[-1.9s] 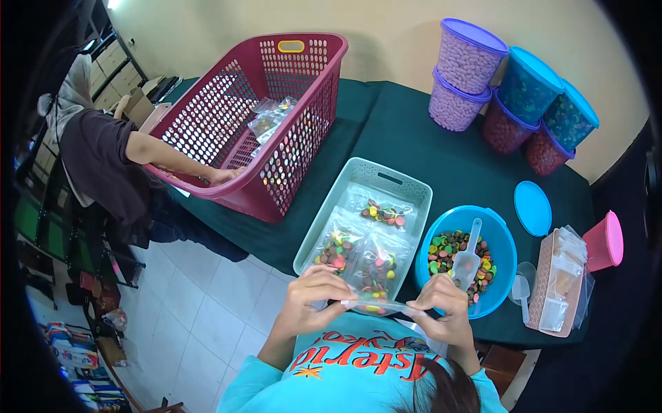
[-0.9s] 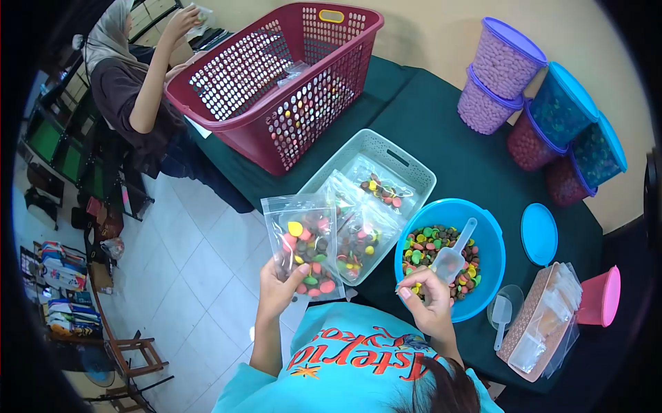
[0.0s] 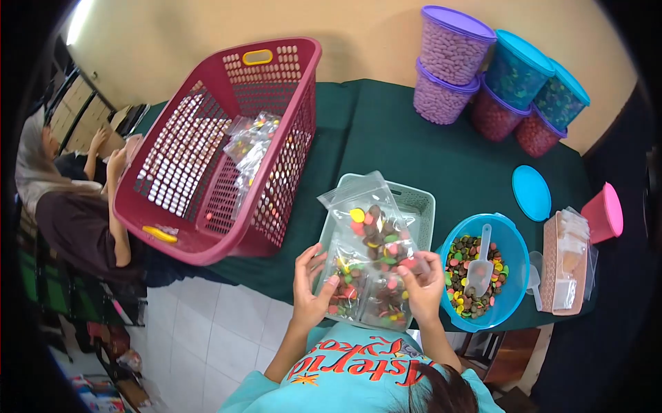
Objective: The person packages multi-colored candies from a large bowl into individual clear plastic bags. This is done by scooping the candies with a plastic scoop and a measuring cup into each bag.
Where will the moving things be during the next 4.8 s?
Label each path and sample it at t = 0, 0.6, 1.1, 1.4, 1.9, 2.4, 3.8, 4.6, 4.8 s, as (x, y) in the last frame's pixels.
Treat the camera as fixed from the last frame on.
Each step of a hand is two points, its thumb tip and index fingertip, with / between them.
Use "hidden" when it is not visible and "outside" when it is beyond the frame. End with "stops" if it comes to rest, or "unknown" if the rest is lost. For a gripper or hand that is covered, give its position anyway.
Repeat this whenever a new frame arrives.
left hand: (337, 280)/(316, 248) (351, 298)/(363, 271) (346, 292)/(357, 266) (343, 296)/(355, 269) (343, 301)/(355, 272) (347, 299)/(355, 271) (532, 360)/(533, 354) (562, 317)/(563, 311) (566, 312)/(567, 307)
right hand: (399, 270)/(411, 256) (409, 212)/(416, 207) (399, 220)/(419, 215) (398, 223)/(417, 217) (398, 218)/(420, 210) (362, 309)/(370, 286) (526, 365)/(528, 359) (561, 321)/(557, 316) (567, 316)/(563, 312)

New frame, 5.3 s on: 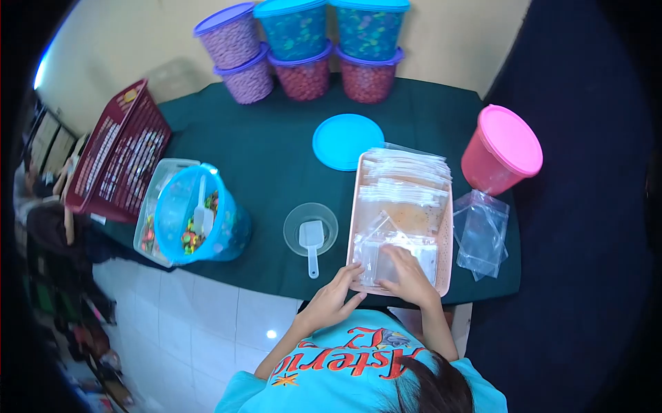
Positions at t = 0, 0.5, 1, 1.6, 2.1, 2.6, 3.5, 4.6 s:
clear plastic zip bag: hidden hidden (382, 239) (221, 329) (155, 313) (131, 257) (129, 239) (133, 247)
left hand: (363, 294)/(362, 272) (354, 309)/(344, 284) (336, 306)/(315, 279) (188, 355)/(217, 304) (135, 330)/(164, 297) (110, 267)/(143, 250) (115, 227)/(147, 229) (125, 241)/(143, 245)
right hand: (377, 284)/(378, 258) (384, 266)/(388, 239) (399, 236)/(398, 229) (233, 315)/(228, 306) (167, 313)/(150, 306) (140, 255)/(128, 251) (136, 230)/(128, 226) (137, 251)/(134, 245)

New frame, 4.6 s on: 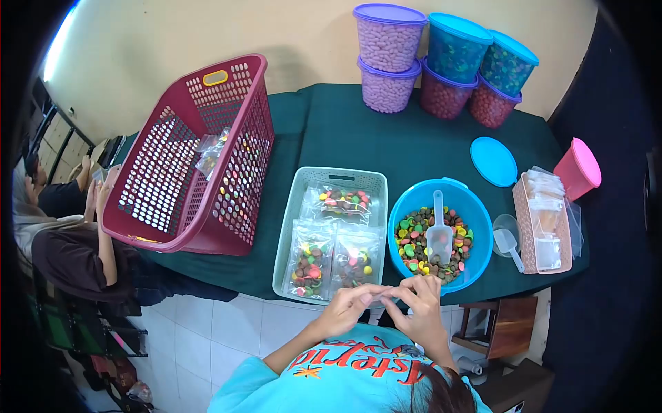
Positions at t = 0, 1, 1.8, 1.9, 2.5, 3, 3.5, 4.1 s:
clear plastic zip bag: (379, 298) (441, 292) (463, 276) (457, 274) (450, 259) (442, 260) (448, 267) (416, 289)
left hand: (369, 293)/(387, 290) (436, 294)/(433, 277) (427, 312)/(424, 309) (425, 311)/(422, 308) (399, 284)/(397, 279) (456, 297)/(466, 260) (448, 296)/(461, 259) (428, 310)/(407, 276)
right hand: (386, 302)/(390, 295) (454, 304)/(454, 299) (498, 265)/(501, 257) (490, 270)/(491, 262) (492, 252)/(484, 257) (471, 267)/(464, 269) (466, 272)/(457, 273) (467, 217)/(461, 206)

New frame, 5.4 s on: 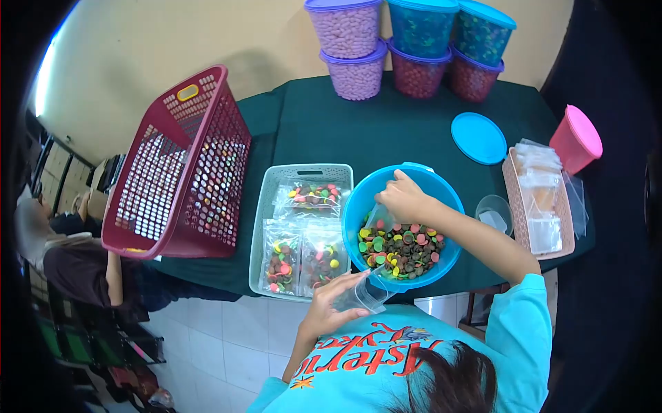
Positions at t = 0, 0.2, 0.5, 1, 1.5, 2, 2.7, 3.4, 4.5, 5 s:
clear plastic zip bag: (362, 293) (360, 292) (360, 291) (368, 292) (373, 297) (381, 284) (366, 276) (358, 286) (375, 289) (369, 292)
translucent candy scoop with long handle: (381, 215) (382, 224) (395, 241) (414, 245) (404, 238) (400, 240) (406, 216) (398, 210) (410, 225) (420, 233)
left hand: (370, 316)/(366, 277) (364, 315)/(363, 275) (362, 315)/(362, 276) (375, 316)/(365, 277) (389, 312)/(366, 288) (397, 297)/(370, 273) (380, 287)/(359, 250) (373, 303)/(347, 265) (380, 309)/(364, 274) (371, 313)/(368, 274)
right hand: (394, 210)/(388, 206) (396, 214)/(387, 211) (406, 234)/(396, 231) (423, 240)/(415, 238) (408, 220)/(402, 223) (407, 215)/(413, 214) (438, 215)/(438, 205) (401, 204)/(402, 201) (410, 221)/(408, 220) (426, 227)/(425, 225)

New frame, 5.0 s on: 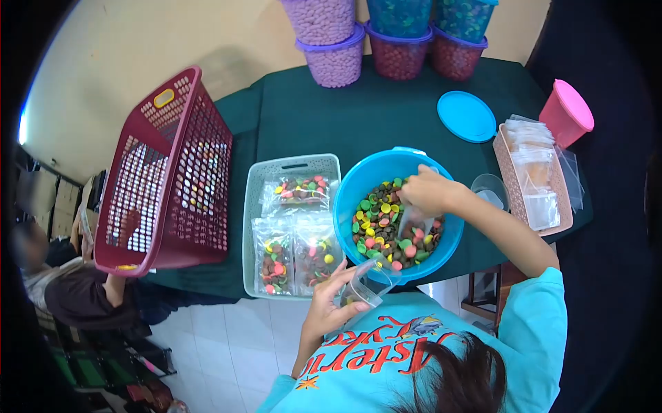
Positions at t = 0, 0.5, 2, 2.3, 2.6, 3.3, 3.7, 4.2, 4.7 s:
clear plastic zip bag: (366, 288) (360, 285) (368, 266) (366, 249) (376, 263) (421, 266) (478, 253) (487, 235) (494, 234)
translucent candy scoop with long handle: (415, 219) (402, 237) (403, 193) (405, 204) stops
left hand: (371, 310)/(364, 269) (365, 307)/(363, 267) (390, 283)/(349, 260) (386, 269)/(345, 234) (379, 263)/(347, 217) (381, 261)/(366, 246) (383, 282)/(372, 268) (417, 285)/(411, 275) (414, 287)/(408, 274)
right hand: (420, 213)/(418, 211) (405, 227)/(397, 224) (420, 175)/(414, 171) (415, 257)/(407, 238) (411, 242)/(408, 239) (422, 276)/(408, 225) (477, 249)/(447, 217) (485, 237)/(456, 206) (492, 231)/(459, 199)

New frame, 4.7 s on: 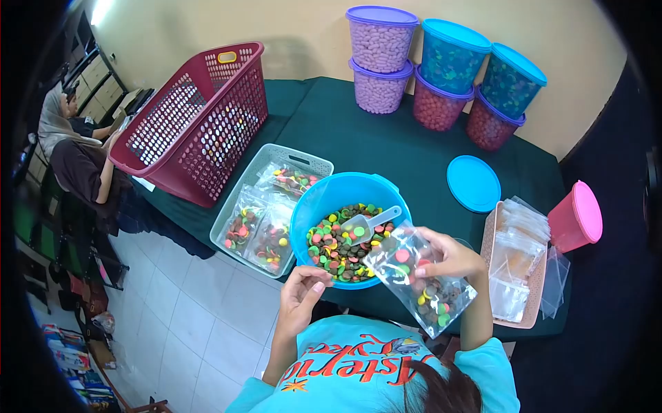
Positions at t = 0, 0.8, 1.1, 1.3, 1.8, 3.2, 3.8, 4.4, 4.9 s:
clear plastic zip bag: (420, 281) (334, 251) (321, 249) (323, 257) (333, 272) (201, 338) (203, 272) (266, 166) (268, 169)
left hand: (321, 285)/(322, 272) (316, 234)/(327, 231) (311, 230)/(318, 229) (321, 239)/(327, 233) (340, 270)/(348, 259) (201, 329)/(198, 326) (164, 287)/(166, 275) (189, 225)/(193, 217) (223, 212)/(224, 201)
right hand: (416, 275)/(402, 236) (363, 244)/(358, 237) (348, 243)/(346, 240) (340, 251)/(343, 243) (346, 260)/(353, 245) (228, 333)/(228, 332) (240, 247)/(241, 248) (286, 188)/(292, 181) (267, 239)/(276, 225)

